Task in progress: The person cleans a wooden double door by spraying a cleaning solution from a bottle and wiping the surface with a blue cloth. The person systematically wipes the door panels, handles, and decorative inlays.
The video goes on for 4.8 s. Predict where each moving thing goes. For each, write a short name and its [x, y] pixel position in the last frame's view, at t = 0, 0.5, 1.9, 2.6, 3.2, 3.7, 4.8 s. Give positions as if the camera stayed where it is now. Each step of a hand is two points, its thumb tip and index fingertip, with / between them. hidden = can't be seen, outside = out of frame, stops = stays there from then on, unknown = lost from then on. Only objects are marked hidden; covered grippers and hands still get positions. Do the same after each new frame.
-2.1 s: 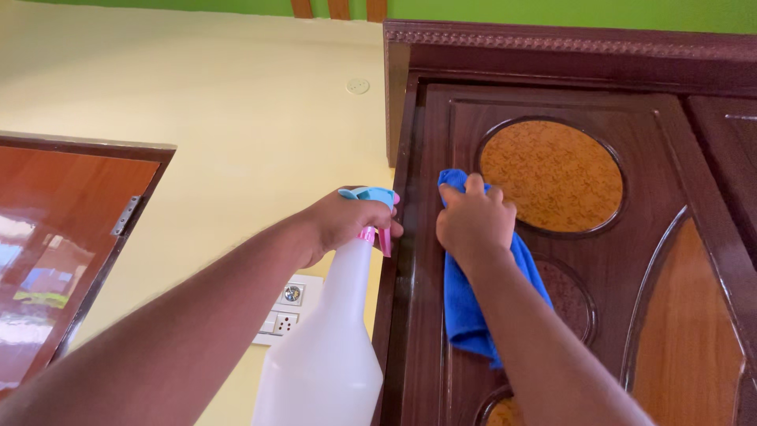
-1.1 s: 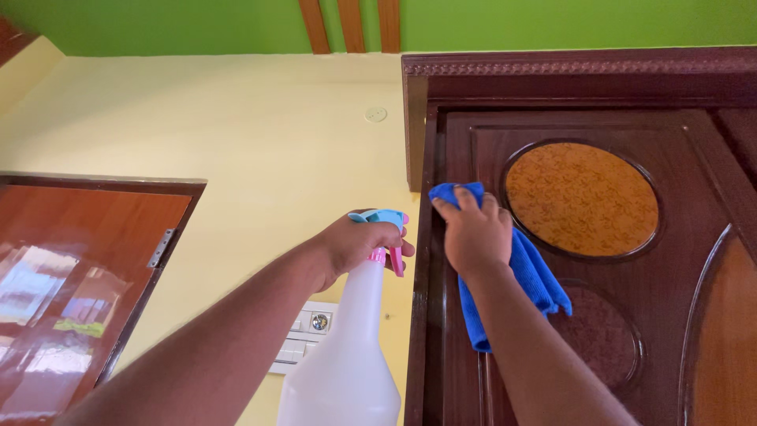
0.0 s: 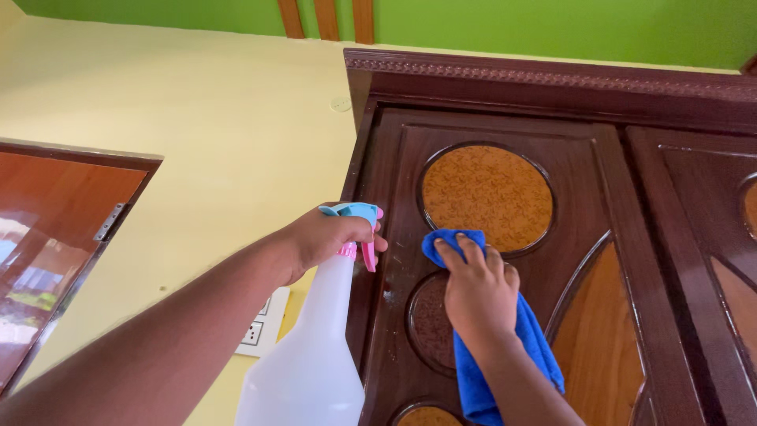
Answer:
white spray bottle with blue and pink trigger: [315, 349] [353, 361] outside outside outside outside outside
blue cleaning cloth: [503, 331] [657, 333] [675, 314] outside outside [685, 383] [519, 386]
left hand: [368, 235]/[378, 228] [405, 249]/[412, 240] [500, 303]/[497, 280] [554, 378]/[550, 358] [551, 388]/[540, 360] [524, 397]/[514, 366] [401, 354]/[398, 325]
right hand: [454, 274]/[443, 241] [628, 264]/[619, 235] [634, 256]/[618, 237] outside/[644, 421] outside/[615, 425] [587, 345]/[558, 316] [437, 355]/[414, 323]

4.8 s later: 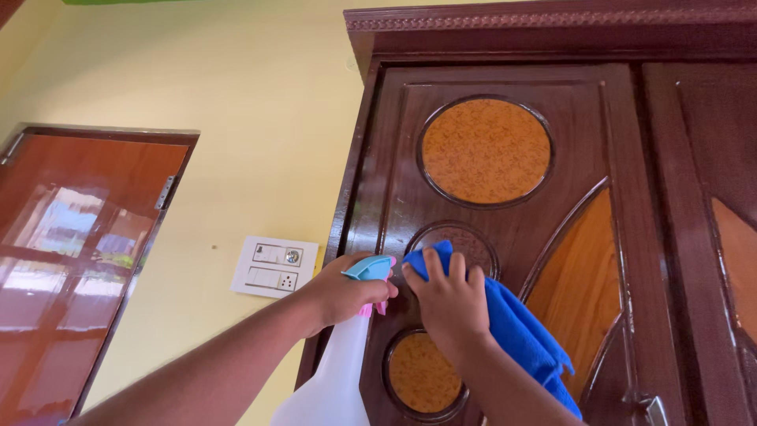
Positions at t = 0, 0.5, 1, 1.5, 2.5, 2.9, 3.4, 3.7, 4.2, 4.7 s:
white spray bottle with blue and pink trigger: [336, 381] [292, 359] [277, 353] [292, 334] [342, 345] [339, 334] [341, 342] [338, 342] [335, 332] [332, 324]
blue cleaning cloth: [499, 319] [531, 308] [446, 318] [420, 321] [624, 314] [557, 293] [454, 276] [470, 272] [589, 266] [572, 254]
left hand: [388, 292]/[391, 271] [331, 294]/[351, 267] [316, 276]/[338, 254] [326, 247]/[345, 232] [355, 258]/[324, 226] [352, 256]/[328, 219] [352, 259]/[337, 221] [351, 259]/[341, 219] [348, 261]/[347, 216] [344, 267]/[337, 219]
right hand: [429, 295]/[410, 270] [487, 262]/[477, 235] [391, 276]/[388, 246] [360, 306]/[345, 274] [598, 257]/[599, 231] [505, 240]/[501, 214] [391, 249]/[376, 216] [406, 237]/[397, 210] [544, 207]/[550, 179] [526, 195]/[534, 170]

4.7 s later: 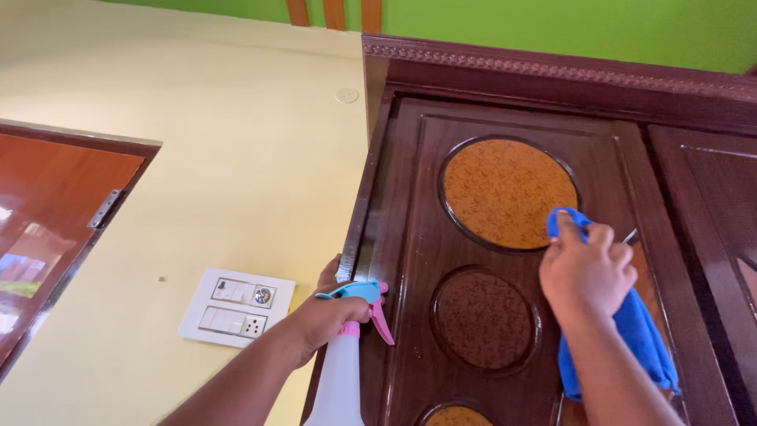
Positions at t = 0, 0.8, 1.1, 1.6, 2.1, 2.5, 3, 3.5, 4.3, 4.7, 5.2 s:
white spray bottle with blue and pink trigger: [338, 391] [252, 414] outside outside outside outside outside outside outside stops
blue cleaning cloth: [612, 310] [418, 320] [404, 386] outside [450, 415] outside outside [529, 387] outside outside outside
left hand: [361, 315]/[345, 255] [287, 333]/[310, 306] [276, 330]/[305, 304] [269, 370]/[310, 336] [299, 372]/[328, 342] [316, 370]/[348, 337] [343, 373]/[373, 337] [344, 373]/[373, 338] [338, 377]/[372, 345] [337, 378]/[371, 346] [333, 381]/[369, 347]
right hand: [557, 242]/[563, 216] [362, 267]/[361, 234] [343, 360]/[343, 312] [373, 412]/[349, 365] [390, 347]/[385, 308] [366, 415]/[356, 379] [478, 373]/[462, 334] [461, 343]/[432, 307] [537, 405]/[523, 363] [478, 415]/[469, 375] [558, 425]/[535, 377]

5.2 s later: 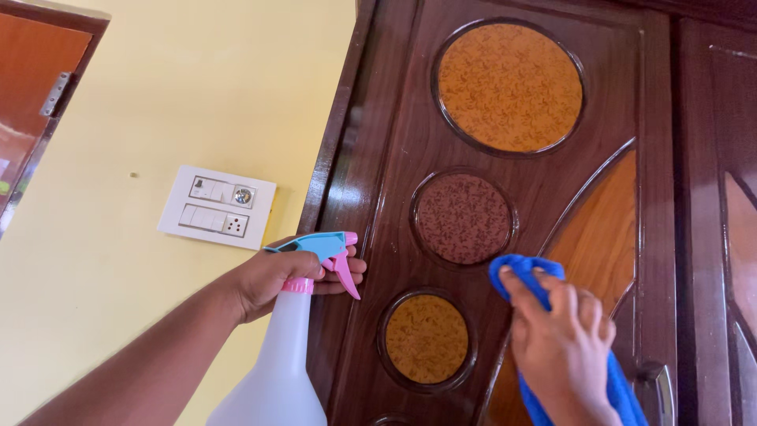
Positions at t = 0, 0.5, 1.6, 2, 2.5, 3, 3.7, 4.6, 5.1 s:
white spray bottle with blue and pink trigger: [279, 369] [277, 366] [279, 366] [280, 363] [291, 363] [310, 412] outside outside outside
blue cleaning cloth: [568, 349] [633, 325] [591, 322] [535, 343] [494, 279] [559, 338] [479, 417] outside [401, 370]
left hand: [314, 271]/[351, 243] [313, 272]/[349, 243] [315, 273]/[352, 242] [315, 273]/[354, 245] [327, 273]/[355, 246] [345, 348]/[376, 304] [334, 342]/[355, 305] [273, 312]/[306, 294] [263, 314]/[309, 291]
right hand: [520, 315]/[507, 275] [639, 253]/[649, 225] [582, 245]/[589, 217] [488, 294]/[487, 265] [430, 219]/[422, 192] [511, 260]/[511, 234] [401, 356]/[386, 323] [436, 418]/[433, 389] [365, 289]/[368, 266]

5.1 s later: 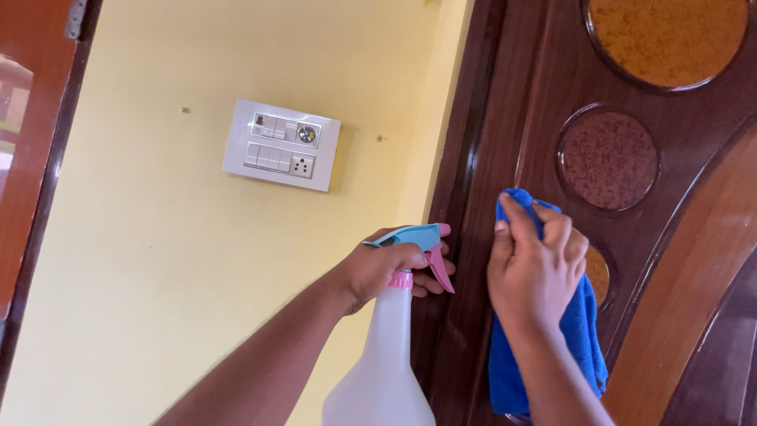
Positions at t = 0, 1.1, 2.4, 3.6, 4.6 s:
white spray bottle with blue and pink trigger: [384, 361] [391, 365] [360, 309] [403, 258] [369, 326]
blue cleaning cloth: [550, 308] [564, 256] [548, 269] [555, 101] [552, 230]
left hand: [418, 256]/[445, 233] [421, 277]/[444, 245] [398, 243]/[419, 215] [418, 237]/[427, 211] [415, 276]/[390, 240]
right hand: [502, 231]/[505, 208] [474, 197]/[465, 172] [463, 235]/[460, 207] [493, 26]/outside [452, 189]/[436, 164]

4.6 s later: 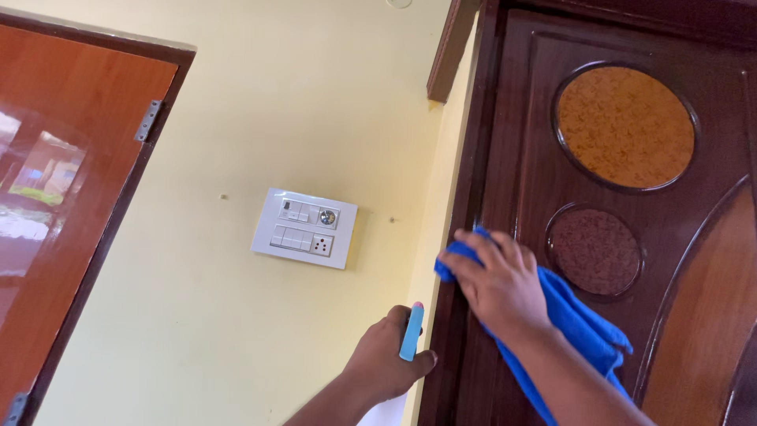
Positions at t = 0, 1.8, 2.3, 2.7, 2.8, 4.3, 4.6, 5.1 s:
white spray bottle with blue and pink trigger: [388, 409] [415, 283] [403, 401] outside outside outside outside outside
blue cleaning cloth: [550, 317] [552, 147] [541, 298] outside outside outside [546, 378] outside
left hand: [430, 360]/[406, 324] [431, 296]/[400, 281] [418, 384]/[406, 378] outside outside outside/[419, 422] outside outside
right hand: [459, 278]/[444, 257] [474, 97]/[475, 82] [451, 250]/[446, 229] outside/[419, 425] outside [457, 386]/[446, 366] [457, 321]/[462, 296] outside

